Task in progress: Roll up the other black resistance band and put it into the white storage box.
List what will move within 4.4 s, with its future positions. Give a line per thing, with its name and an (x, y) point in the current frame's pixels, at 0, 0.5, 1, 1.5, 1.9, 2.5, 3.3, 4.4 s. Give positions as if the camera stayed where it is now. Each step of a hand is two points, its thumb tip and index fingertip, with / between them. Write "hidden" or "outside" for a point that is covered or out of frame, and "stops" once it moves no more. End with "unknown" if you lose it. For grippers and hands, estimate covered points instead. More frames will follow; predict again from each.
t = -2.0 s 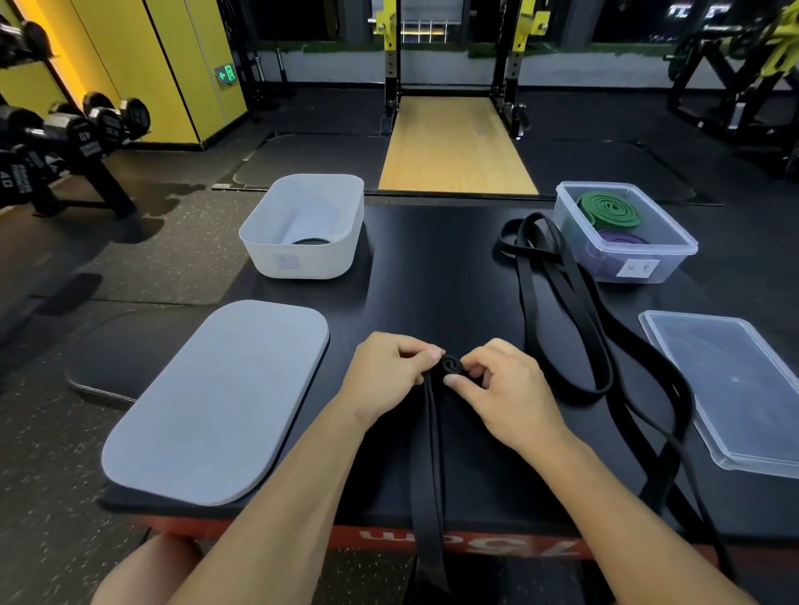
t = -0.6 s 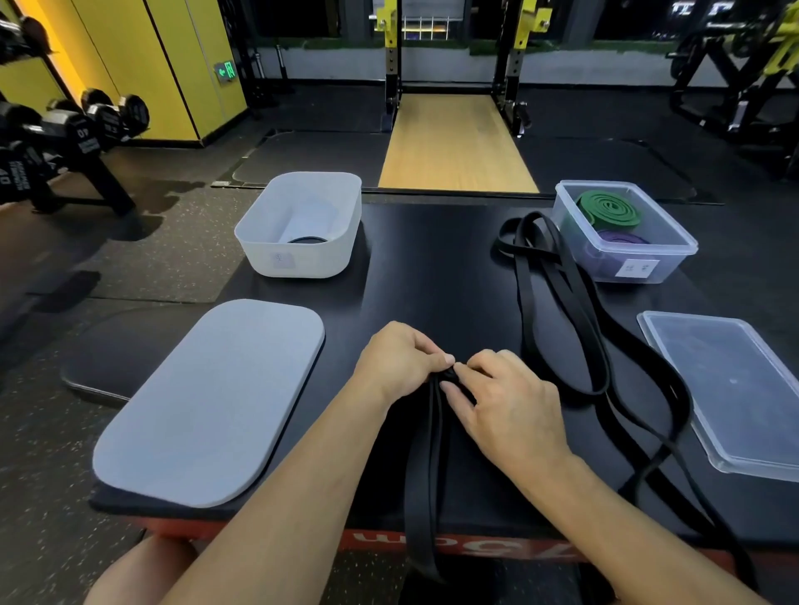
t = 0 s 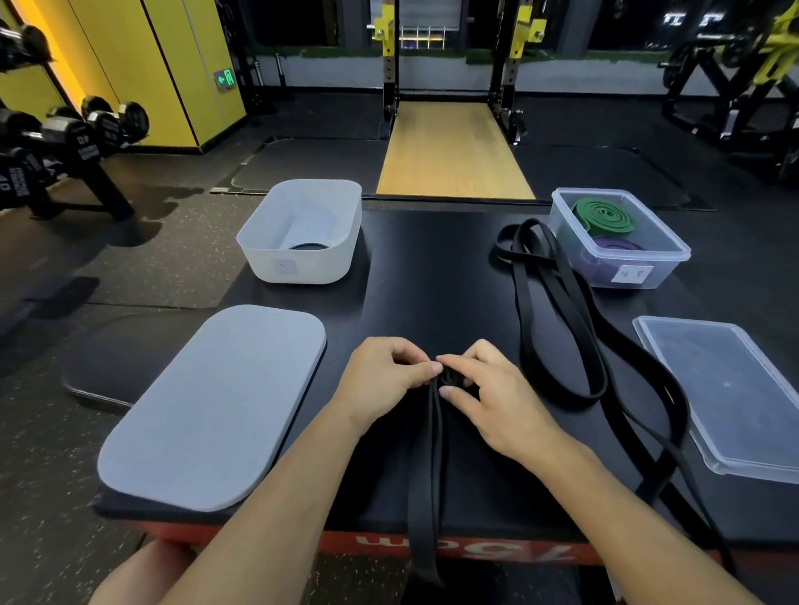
left hand: (438, 366)/(433, 371) (453, 368)/(443, 370) (458, 367)/(458, 372) (448, 363)/(450, 363) (458, 361)/(460, 362) (451, 366)/(439, 349) (451, 375)/(434, 368) (447, 373)/(423, 380)
right hand: (441, 387)/(435, 356) (434, 392)/(450, 373) (438, 385)/(465, 373) (441, 392)/(437, 348) (440, 392)/(468, 374) (435, 399)/(436, 358) (441, 408)/(429, 366) (431, 405)/(448, 380)

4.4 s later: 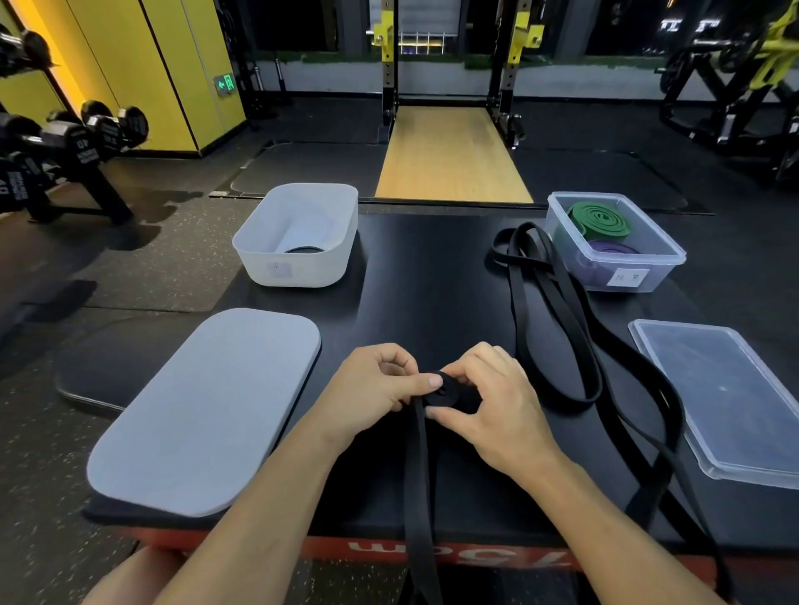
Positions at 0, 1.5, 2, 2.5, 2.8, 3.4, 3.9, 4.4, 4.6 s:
black resistance band: (443, 392) (398, 319) (427, 336) (417, 337) (397, 342) (350, 305) (369, 332) (374, 334) (376, 332)
left hand: (441, 377)/(417, 384) (389, 308)/(363, 320) (417, 330)/(395, 339) (401, 307)/(399, 319) (423, 331)/(398, 326) (353, 280)/(349, 278) (376, 306)/(370, 298) (394, 320)/(382, 306) (395, 318)/(382, 305)
right hand: (425, 409)/(442, 383) (443, 288)/(432, 288) (419, 291)/(394, 306) (401, 297)/(409, 302) (398, 299)/(398, 310) (437, 417)/(471, 407) (432, 356)/(453, 358) (426, 299)/(434, 278) (442, 291)/(447, 277)

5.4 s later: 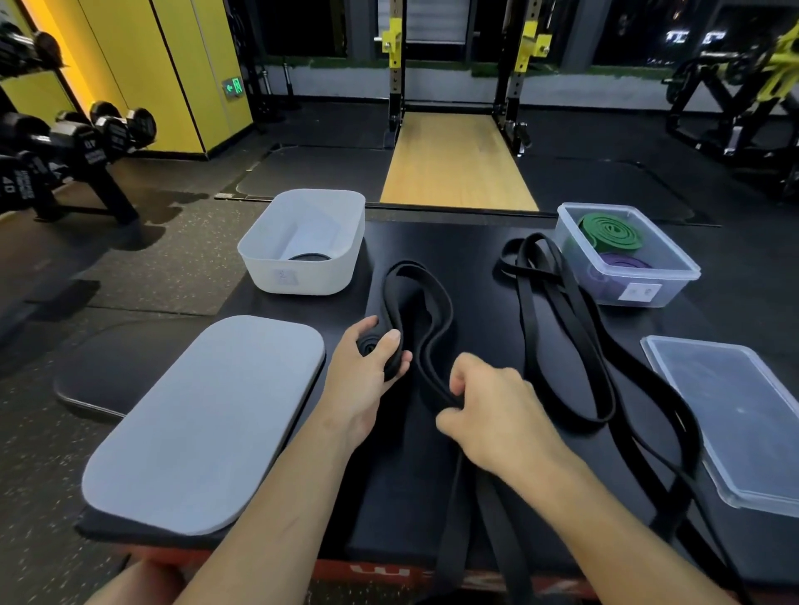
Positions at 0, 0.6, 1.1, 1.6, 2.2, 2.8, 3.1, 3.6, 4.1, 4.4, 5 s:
black resistance band: (378, 349) (372, 348) (373, 347) (376, 347) (397, 354) (421, 402) (421, 412) (423, 430) (422, 438) (424, 429) (428, 449)
left hand: (396, 330)/(383, 313) (388, 328)/(379, 316) (392, 329)/(380, 314) (393, 331)/(382, 315) (424, 338)/(406, 319) (422, 378)/(445, 371) (425, 409)/(411, 386) (430, 427)/(401, 417) (431, 420)/(412, 414) (433, 427)/(430, 402) (443, 481)/(444, 427)
right hand: (451, 413)/(458, 398) (458, 295)/(462, 279) (439, 348)/(503, 335) (500, 255)/(507, 250) (432, 358)/(430, 352) (431, 410)/(443, 387) (439, 413)/(445, 392) (432, 410)/(433, 408) (434, 421)/(441, 410) (432, 419)/(443, 410) (450, 423)/(459, 419)

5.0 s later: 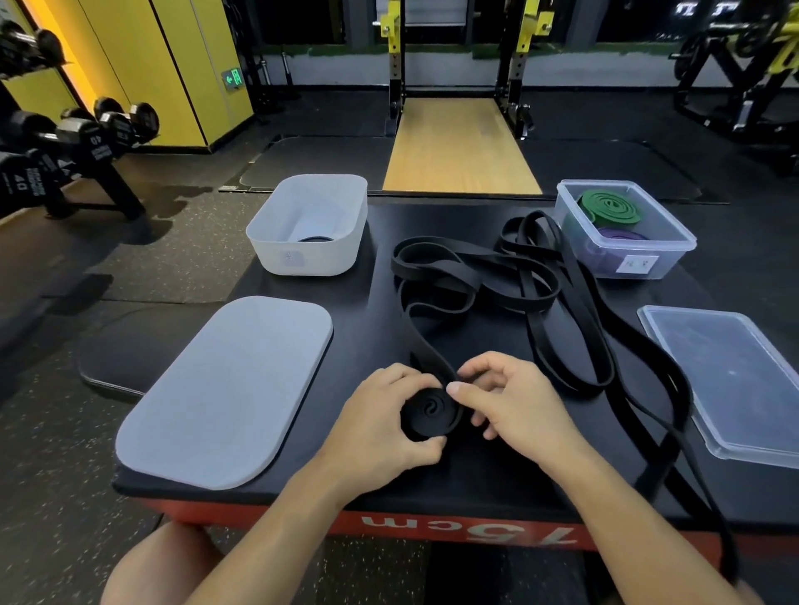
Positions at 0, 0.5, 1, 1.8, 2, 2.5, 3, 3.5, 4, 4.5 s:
left hand: (445, 438)/(446, 390) (438, 442)/(434, 378) (426, 438)/(427, 388) (415, 439)/(444, 405) (428, 430)/(443, 408) (424, 408)/(439, 397) (429, 412)/(445, 405) (435, 414)/(440, 395) (432, 416)/(443, 408) (429, 415)/(423, 382)
right hand: (451, 387)/(460, 383) (445, 374)/(461, 400) (449, 442)/(454, 410) (447, 436)/(440, 397) (446, 438)/(447, 395) (440, 439)/(444, 352) (436, 435)/(448, 395) (400, 447)/(462, 430) (465, 415)/(455, 408) (452, 461)/(456, 407)

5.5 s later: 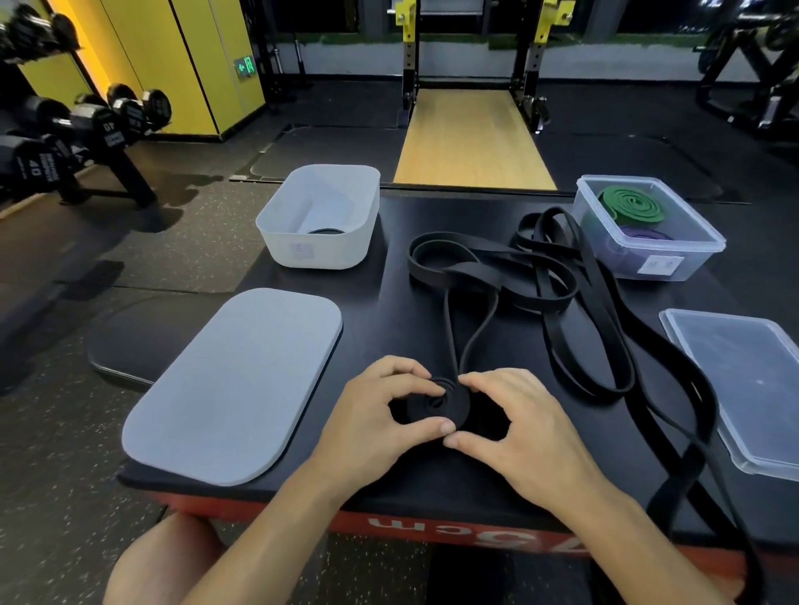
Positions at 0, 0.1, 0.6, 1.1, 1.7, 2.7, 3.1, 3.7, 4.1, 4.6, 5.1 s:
left hand: (450, 421)/(446, 391) (451, 422)/(448, 392) (444, 425)/(454, 399) (452, 416)/(446, 388) (447, 416)/(433, 389) (439, 412)/(425, 398) (440, 400)/(445, 392) (441, 404)/(443, 402) (443, 405)/(441, 394) (447, 413)/(449, 403) (447, 414)/(452, 404)
right hand: (446, 442)/(457, 377) (445, 442)/(455, 376) (442, 453)/(451, 365) (422, 441)/(460, 408) (440, 451)/(436, 363) (431, 463)/(429, 367) (417, 450)/(450, 394) (443, 451)/(446, 364) (404, 428)/(460, 409) (489, 360)/(481, 355) (482, 326)/(487, 327)

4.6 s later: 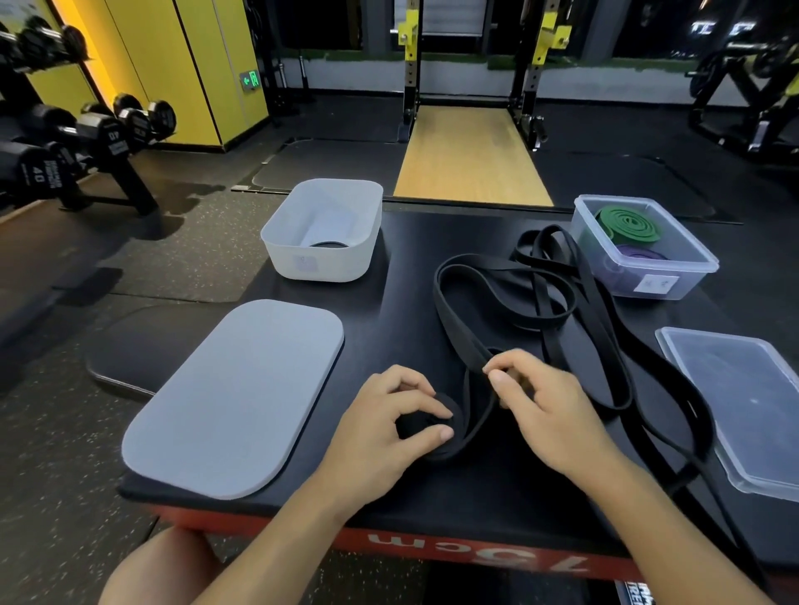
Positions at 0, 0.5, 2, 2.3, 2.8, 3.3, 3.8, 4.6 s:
left hand: (448, 428)/(450, 418) (448, 429)/(453, 419) (447, 430)/(451, 421) (448, 429)/(451, 422) (447, 428)/(452, 421) (447, 428)/(450, 420) (446, 428)/(451, 419) (458, 447)/(445, 412)
right hand: (490, 376)/(482, 371) (482, 341)/(487, 342) (508, 369)/(514, 344) (518, 360)/(519, 349) (502, 342)/(499, 316) (461, 363)/(478, 354) (463, 389)/(500, 417) (460, 404)/(466, 382)

